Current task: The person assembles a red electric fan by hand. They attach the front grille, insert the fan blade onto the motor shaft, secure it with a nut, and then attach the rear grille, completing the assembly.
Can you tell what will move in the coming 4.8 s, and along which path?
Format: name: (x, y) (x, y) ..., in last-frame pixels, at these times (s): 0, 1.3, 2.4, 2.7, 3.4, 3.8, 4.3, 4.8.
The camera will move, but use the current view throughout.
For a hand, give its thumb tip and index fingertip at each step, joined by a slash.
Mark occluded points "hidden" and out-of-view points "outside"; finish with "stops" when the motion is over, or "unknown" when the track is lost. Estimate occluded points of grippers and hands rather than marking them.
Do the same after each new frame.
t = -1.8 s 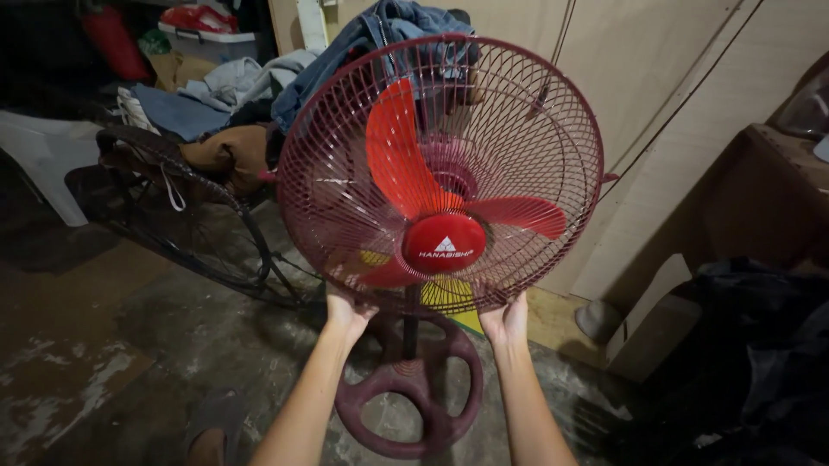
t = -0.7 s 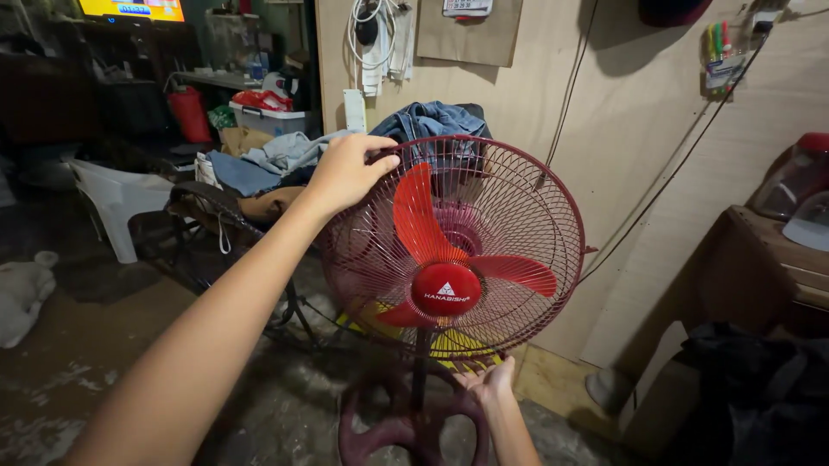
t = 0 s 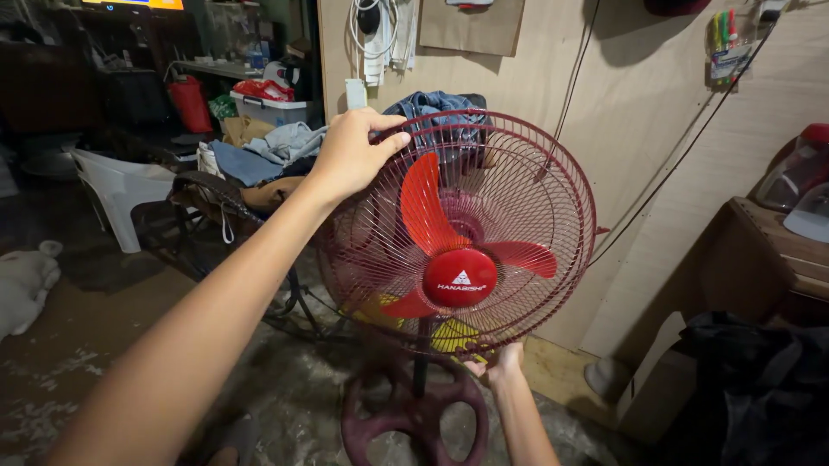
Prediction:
maroon front fan grille with red logo badge: (460, 252) (376, 445) (385, 452) (404, 415) stops
small black blade cap nut: hidden hidden hidden (492, 247) (471, 257) (466, 258) stops
left hand: (403, 138)/(401, 117) outside outside outside (423, 322)/(407, 274) (416, 312)/(408, 277) stops
right hand: (517, 325)/(482, 334) (491, 463)/(488, 449) outside (510, 436)/(514, 426) (449, 263)/(472, 264) (445, 257)/(467, 256) (449, 253)/(466, 272) (443, 269)/(460, 250)

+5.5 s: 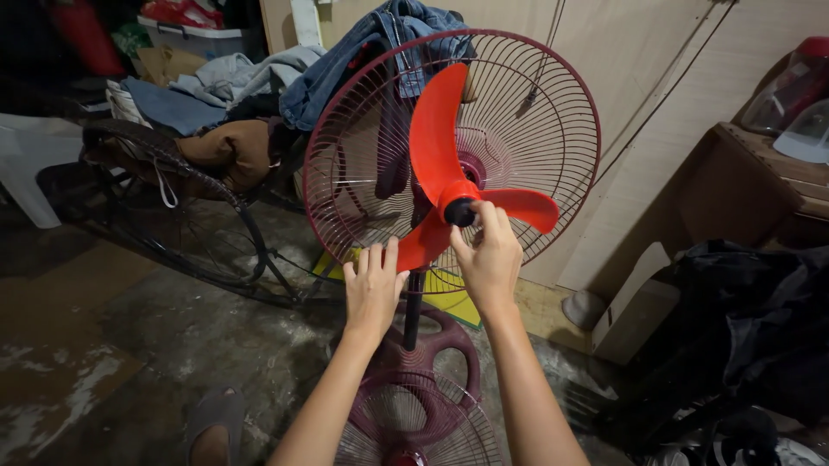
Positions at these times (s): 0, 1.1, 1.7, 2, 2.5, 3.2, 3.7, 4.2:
left hand: (405, 274)/(391, 238) (373, 271)/(364, 254) (364, 270)/(351, 248) stops
right hand: (452, 225)/(473, 210) (467, 227)/(485, 206) (462, 227)/(479, 205) (465, 222)/(488, 212) (457, 225)/(484, 213) (460, 228)/(481, 205) (457, 230)/(482, 205) (457, 219)/(479, 229)

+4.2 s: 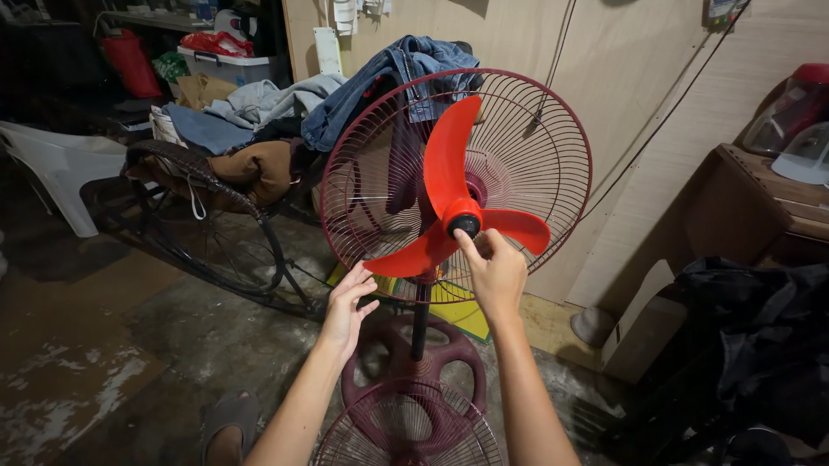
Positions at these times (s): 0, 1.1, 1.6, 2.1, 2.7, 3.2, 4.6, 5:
right hand: (456, 235)/(478, 245) (459, 245)/(477, 220) (457, 227)/(475, 250) (454, 243)/(474, 228) (451, 245)/(477, 224) (463, 226)/(476, 248) (459, 229)/(477, 243) (469, 223)/(473, 255)

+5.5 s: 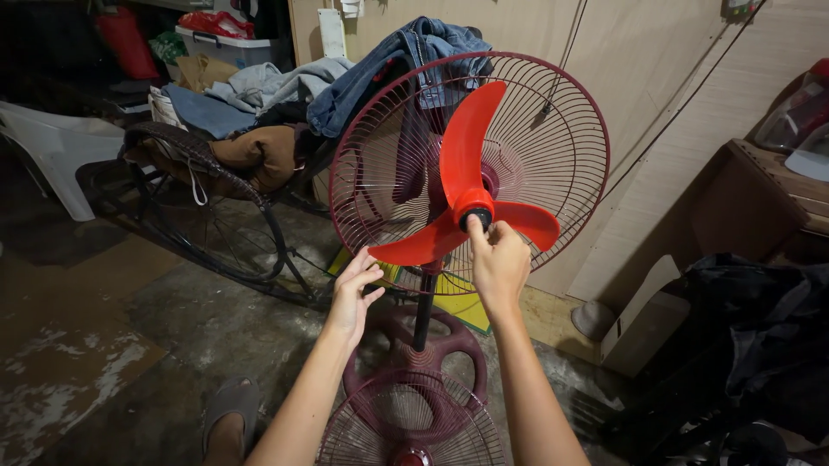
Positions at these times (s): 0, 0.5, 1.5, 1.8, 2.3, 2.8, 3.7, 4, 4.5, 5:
red three-blade fan propeller: (473, 205) (476, 204) (475, 207) (476, 208) (475, 209) (477, 210) (479, 211) (481, 227) (427, 422) (402, 449)
small black blade cap nut: (475, 220) (478, 220) (477, 222) (479, 223) (508, 239) (494, 273) (480, 264) (493, 274) outside hidden
left hand: (376, 269)/(366, 246) (379, 270)/(370, 246) (379, 271)/(370, 248) (379, 271)/(370, 248) (379, 271)/(369, 249) (391, 275)/(368, 248) (457, 210)/(449, 196) (459, 223)/(455, 210) (366, 407)/(371, 365) (355, 465)/(366, 434)
right hand: (474, 218)/(484, 240) (467, 226)/(489, 250) (461, 231)/(494, 233) (473, 220)/(483, 240) (518, 234)/(511, 236) (502, 229)/(494, 249) (479, 232)/(475, 220) (483, 239)/(478, 230) (455, 444)/(453, 443) outside

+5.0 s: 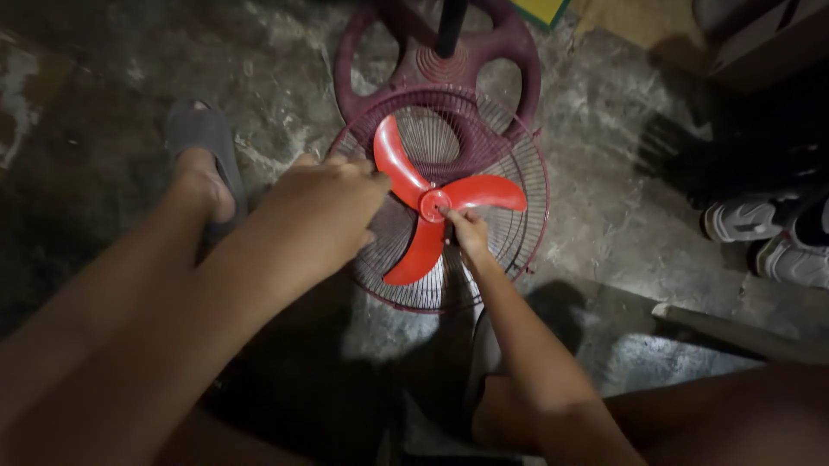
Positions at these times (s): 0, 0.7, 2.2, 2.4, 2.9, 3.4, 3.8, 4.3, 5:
left hand: (367, 237)/(379, 196) (393, 205)/(400, 165) outside outside outside outside outside outside unknown
right hand: (445, 209)/(451, 220) (483, 184)/(494, 172) unknown

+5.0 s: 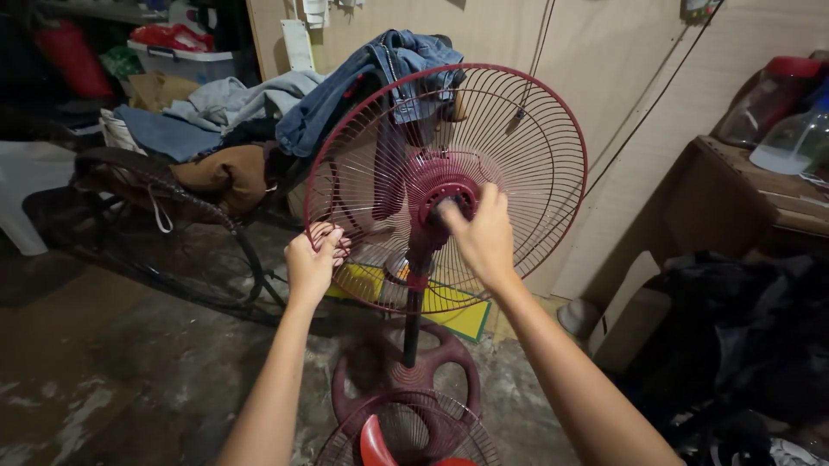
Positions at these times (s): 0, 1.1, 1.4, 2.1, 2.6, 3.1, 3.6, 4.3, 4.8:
right hand: (445, 207)/(471, 198) (439, 200)/(472, 195) (432, 214)/(465, 194) (433, 207)/(467, 193) (434, 217)/(461, 190) (430, 222)/(456, 188) (428, 208)/(465, 190) (434, 212)/(465, 192) (432, 211)/(466, 197)

